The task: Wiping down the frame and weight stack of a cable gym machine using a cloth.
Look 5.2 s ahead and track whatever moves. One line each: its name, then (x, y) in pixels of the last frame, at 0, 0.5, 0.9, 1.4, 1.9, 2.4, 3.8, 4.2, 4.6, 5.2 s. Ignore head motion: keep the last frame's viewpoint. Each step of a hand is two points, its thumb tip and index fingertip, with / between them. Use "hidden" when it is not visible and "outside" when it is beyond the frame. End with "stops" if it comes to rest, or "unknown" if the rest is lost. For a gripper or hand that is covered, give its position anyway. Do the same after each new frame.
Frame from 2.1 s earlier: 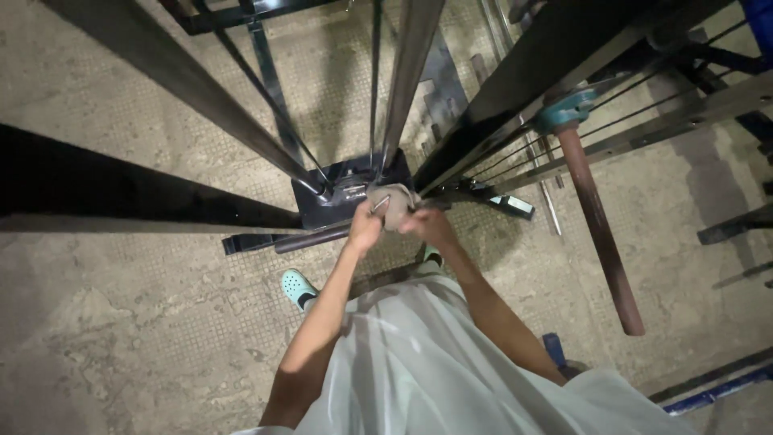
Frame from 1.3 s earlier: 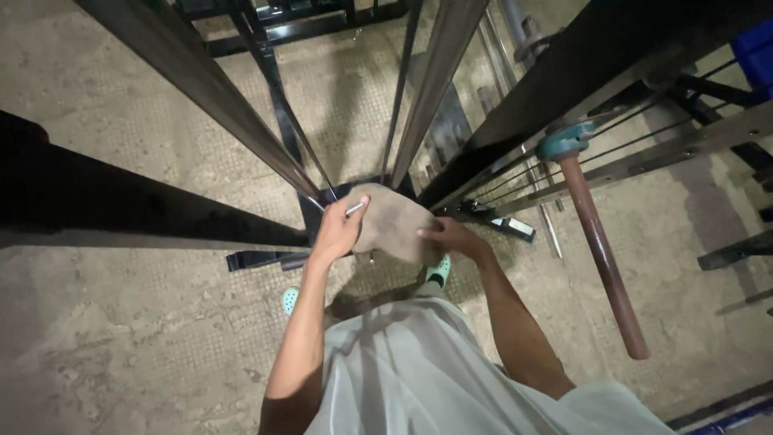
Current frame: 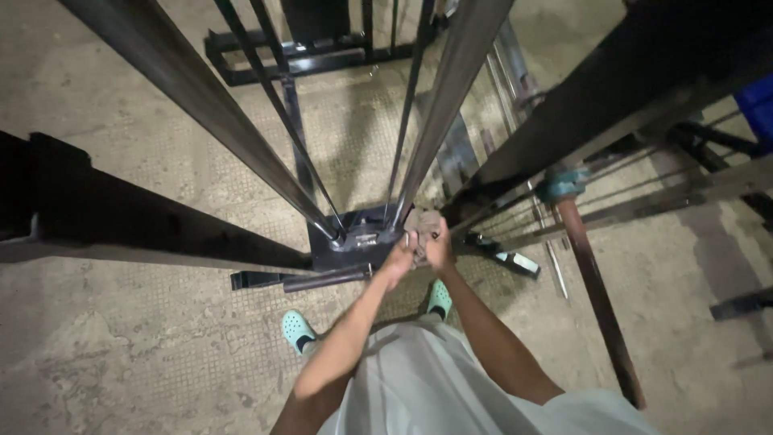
grey-brown cleaning cloth: (422, 226) (407, 237) (403, 225) (374, 205) (338, 207) (369, 207) (406, 226) (409, 231) (403, 243) (324, 258)
L-shaped metal weight pin: (407, 240) (386, 244) (382, 245) (363, 230) (353, 235) (365, 244) (346, 255) (336, 249) (327, 265) (311, 278)
left hand: (412, 232)/(418, 232) (392, 236)/(398, 249) (386, 239)/(390, 250) (366, 225)/(370, 231) (355, 232)/(358, 234) (369, 238)/(374, 247) (348, 244)/(363, 248) (338, 242)/(354, 242) (325, 252)/(341, 254) (316, 267)/(331, 271)
right hand: (424, 230)/(432, 213) (409, 235)/(403, 215) (407, 227)/(393, 212) (385, 208)/(373, 198) (349, 211)/(342, 206) (379, 215)/(371, 210) (404, 223)/(404, 211) (410, 229)/(407, 223) (389, 252)/(390, 235) (333, 266)/(335, 253)

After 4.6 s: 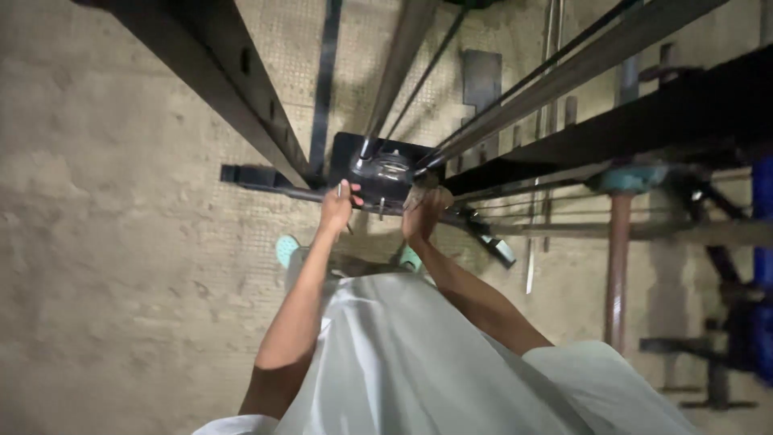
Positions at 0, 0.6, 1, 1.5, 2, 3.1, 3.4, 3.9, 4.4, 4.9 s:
grey-brown cleaning cloth: (423, 197) (338, 186) (398, 216) (646, 184) (565, 142) (483, 171) (487, 180) (527, 171) (511, 171) (480, 187)
L-shaped metal weight pin: (339, 193) (320, 201) (383, 236) (431, 222) (399, 249) (417, 227) (450, 190) (454, 183) (433, 204) (400, 260)
left hand: (343, 180)/(356, 187) (329, 191)/(342, 201) (402, 230)/(387, 216) (445, 211)/(442, 197) (406, 241)/(409, 248) (428, 207)/(430, 213) (460, 176)/(463, 187) (469, 171)/(469, 188) (441, 190)/(448, 202) (401, 247)/(412, 254)
right hand: (406, 202)/(413, 186) (345, 196)/(351, 185) (399, 226)/(397, 212) (614, 199)/(685, 190) (537, 167)/(561, 147) (461, 174)/(482, 175) (465, 183)/(475, 183) (515, 166)/(524, 149) (501, 163)/(513, 157) (471, 194)/(477, 181)

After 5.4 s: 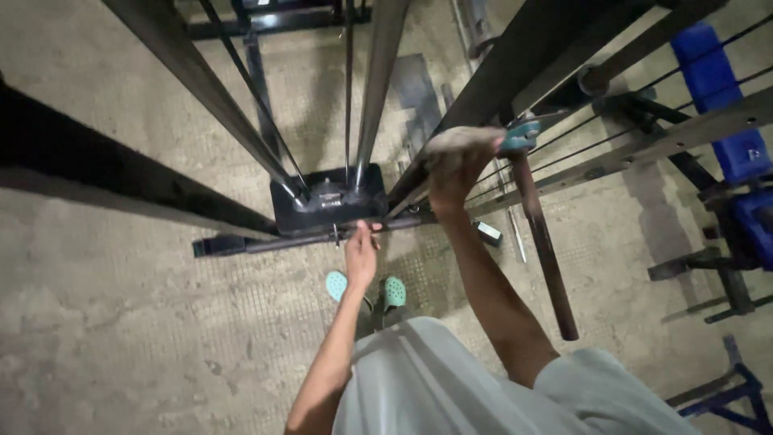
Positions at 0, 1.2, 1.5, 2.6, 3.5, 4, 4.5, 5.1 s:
grey-brown cleaning cloth: (461, 141) (399, 216) (347, 264) (101, 280) (24, 139) (118, 270) (217, 382) (318, 345)
L-shaped metal weight pin: (361, 240) (302, 280) (282, 328) outside outside (37, 205) (173, 360) (302, 295)
left hand: (362, 224)/(380, 229) (305, 258)/(321, 262) (290, 299)/(303, 299) outside/(23, 329) outside (114, 207)/(125, 226) (221, 336)/(230, 339) (308, 296)/(306, 305)
right hand: (448, 152)/(467, 132) (404, 215)/(408, 208) (345, 246)/(340, 239) (97, 269)/(104, 263) (34, 126)/(48, 124) (138, 279)/(145, 262) (245, 376)/(234, 364) (336, 329)/(335, 327)

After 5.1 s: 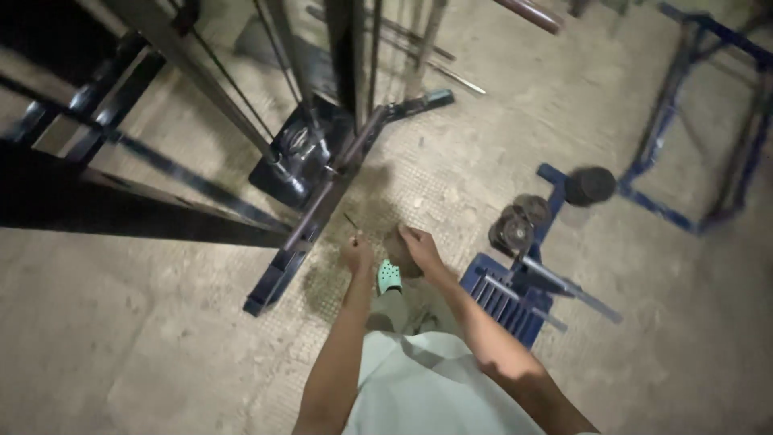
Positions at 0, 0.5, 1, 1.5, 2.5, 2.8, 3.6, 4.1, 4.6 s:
grey-brown cleaning cloth: (400, 249) (408, 224) (400, 200) (388, 199) (389, 200) (394, 205) (382, 293) (262, 428) (116, 422)
L-shaped metal weight pin: (353, 225) (359, 206) (356, 191) (355, 190) (341, 196) (341, 191) (341, 177) (341, 177) hidden
left hand: (358, 233)/(363, 242) (367, 210)/(371, 212) (362, 189)/(362, 188) (361, 188)/(359, 186) (351, 186)/(349, 190) (364, 210)/(363, 203) (377, 286)/(365, 285) (246, 420)/(240, 407) outside
right hand: (401, 223)/(398, 229) (406, 201)/(397, 210) (395, 176)/(395, 189) (386, 182)/(387, 193) (384, 182)/(383, 190) (384, 190)/(381, 198) (390, 256)/(392, 254) (250, 410)/(237, 397) (99, 415)/(112, 400)

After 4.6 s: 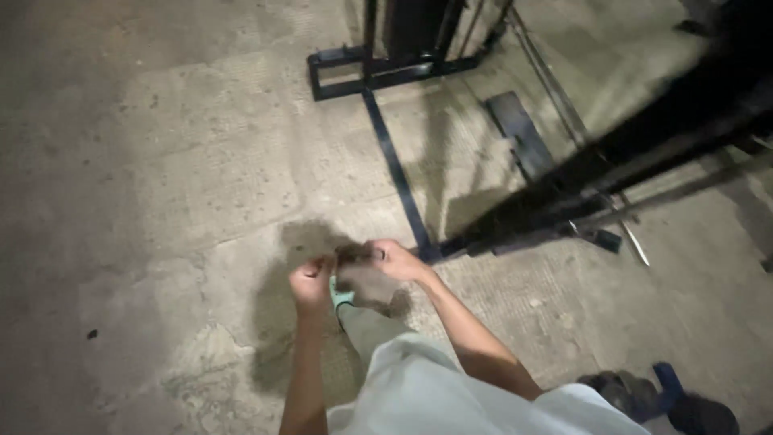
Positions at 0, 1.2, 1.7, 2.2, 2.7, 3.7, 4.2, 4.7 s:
grey-brown cleaning cloth: (365, 275) outside outside outside outside outside outside outside
left hand: (332, 258)/(331, 262) outside outside outside outside outside outside outside
right hand: (361, 261)/(367, 259) outside outside outside outside outside outside outside

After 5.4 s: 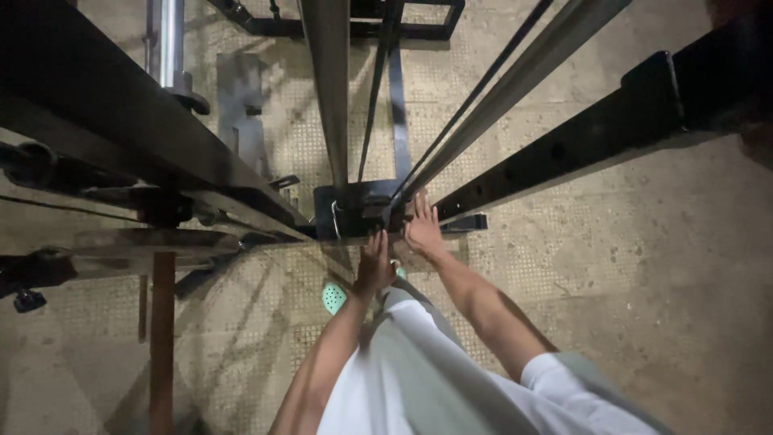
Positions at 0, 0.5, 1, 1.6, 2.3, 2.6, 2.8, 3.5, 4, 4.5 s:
grey-brown cleaning cloth: (411, 222) (410, 201) (416, 211) (420, 203) (393, 231) (351, 224) (326, 224) (376, 232) (330, 220) (341, 194)
L-shaped metal weight pin: (335, 219) (335, 219) (335, 219) (335, 219) (332, 215) (316, 227) (304, 225) (319, 229) (311, 235) (308, 246)
left hand: (399, 260)/(383, 228) (402, 257)/(382, 226) (392, 250)/(384, 225) (398, 247)/(386, 224) (335, 231)/(327, 229) (329, 247)/(326, 243) (322, 242)/(321, 242) (335, 253)/(334, 250) (327, 246)/(322, 248) (316, 248)/(316, 245)
right hand: (405, 223)/(413, 205) (414, 209)/(409, 192) (411, 231)/(418, 211) (412, 217)/(410, 200) (379, 228)/(389, 206) (352, 236)/(354, 222) (349, 218)/(346, 213) (368, 230)/(366, 223) (329, 230)/(326, 209) (322, 207)/(330, 182)

